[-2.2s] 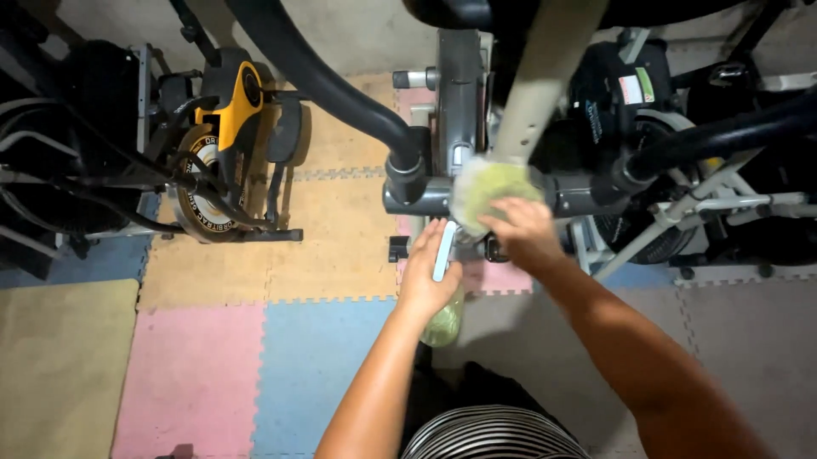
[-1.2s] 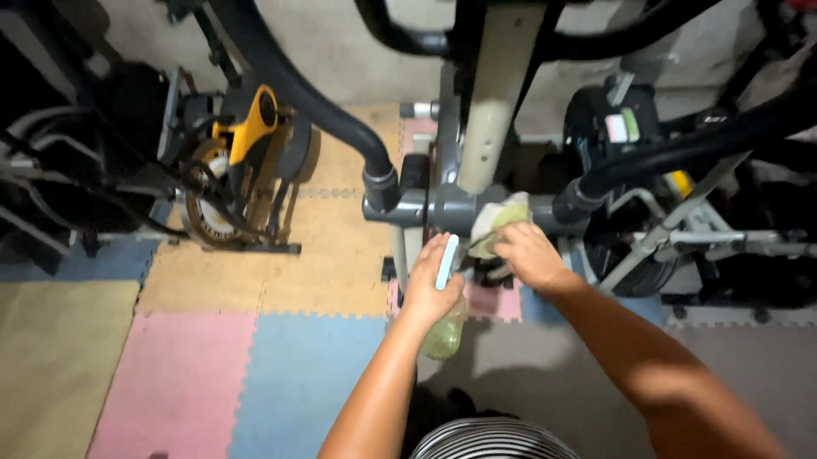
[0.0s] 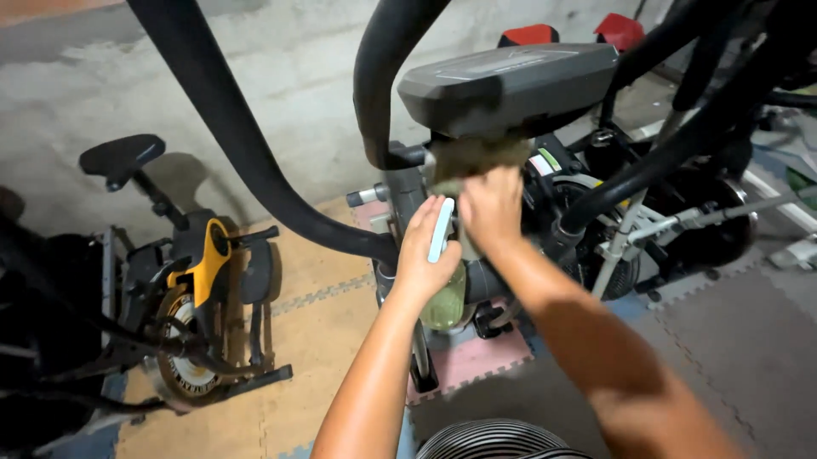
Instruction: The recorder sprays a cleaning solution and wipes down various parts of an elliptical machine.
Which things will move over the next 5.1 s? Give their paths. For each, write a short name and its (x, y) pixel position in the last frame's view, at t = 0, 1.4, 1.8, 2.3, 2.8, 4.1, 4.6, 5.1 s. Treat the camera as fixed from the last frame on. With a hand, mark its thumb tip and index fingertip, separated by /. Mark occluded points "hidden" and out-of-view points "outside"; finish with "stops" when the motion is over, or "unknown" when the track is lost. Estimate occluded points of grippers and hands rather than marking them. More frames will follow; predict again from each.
green spray bottle with pale blue trigger: (443, 275) (435, 288) (442, 280) (463, 279) (477, 278) (470, 284) (448, 284) (478, 266)
yellow-green and white cleaning cloth: (476, 162) (489, 198) (478, 240) (481, 179) (464, 156) (483, 238) (468, 177) (539, 163)
left hand: (451, 245)/(444, 199) (452, 257)/(451, 216) (451, 248)/(444, 207) (463, 245)/(451, 204) (471, 246)/(450, 208) (466, 248)/(449, 210) (448, 250)/(433, 210) (493, 237)/(486, 188)
right hand: (465, 198)/(462, 178) (473, 225)/(468, 211) (497, 231)/(493, 217) (470, 188)/(465, 185) (470, 140)/(477, 121) (486, 257)/(484, 245) (458, 212)/(460, 203) (526, 196)/(530, 190)

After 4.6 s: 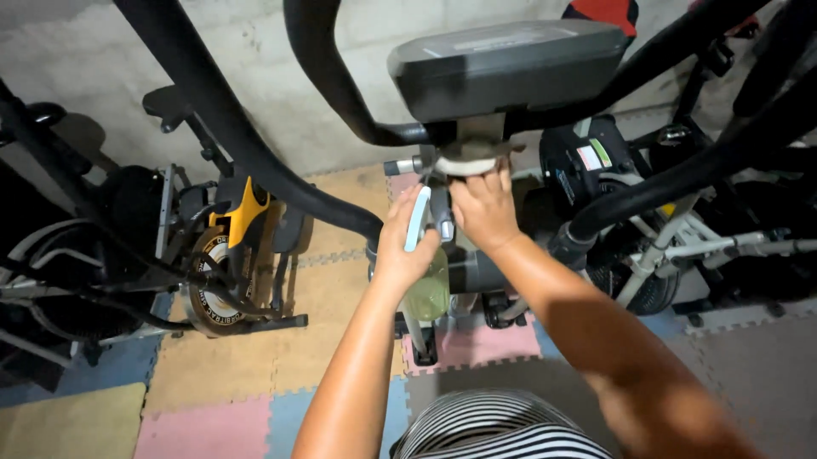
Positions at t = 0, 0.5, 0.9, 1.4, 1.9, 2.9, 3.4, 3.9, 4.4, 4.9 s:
green spray bottle with pale blue trigger: (425, 265) (454, 254) (490, 214) (486, 212) (485, 217) (503, 199) (484, 210) (474, 209) stops
yellow-green and white cleaning cloth: (470, 161) (549, 158) hidden hidden hidden hidden (533, 174) (591, 142) (578, 132) (597, 96)
left hand: (432, 232)/(424, 189) (475, 227)/(478, 175) (507, 205)/(507, 158) (502, 206)/(506, 150) (505, 205)/(504, 161) (531, 154)/(520, 137) (511, 170)/(507, 151) (497, 178)/(489, 179) (500, 175)/(493, 178) (496, 176)/(485, 179)
right hand: (455, 195)/(457, 187) (528, 190)/(534, 185) (512, 113)/(520, 85) (523, 139)/(528, 116) (489, 127)/(478, 96) (509, 128)/(511, 94) (520, 186)/(524, 172) (518, 135)/(521, 109) (514, 141)/(525, 109) (507, 124)/(511, 85)

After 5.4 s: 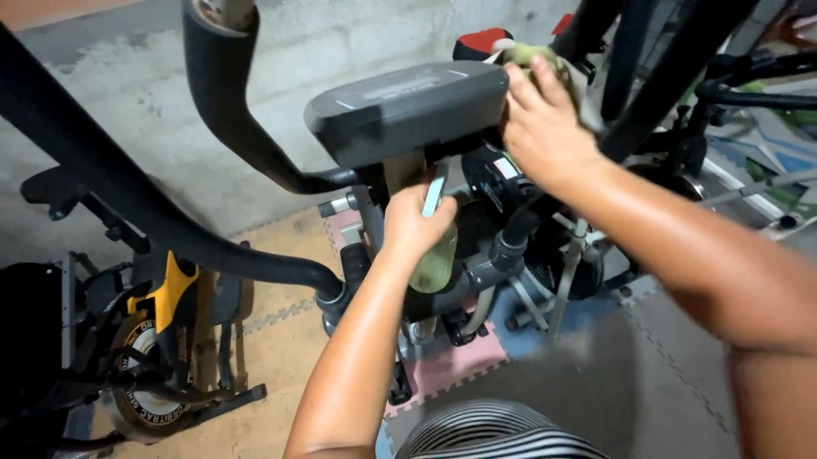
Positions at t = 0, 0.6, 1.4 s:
green spray bottle with pale blue trigger: (434, 238) (442, 235) (505, 229)
yellow-green and white cleaning cloth: (539, 74) (562, 50) (587, 41)
left hand: (450, 200)/(441, 205) (457, 199)/(454, 162) (511, 198)/(508, 145)
right hand: (508, 135)/(493, 98) (518, 84)/(501, 73) (546, 52)/(575, 21)

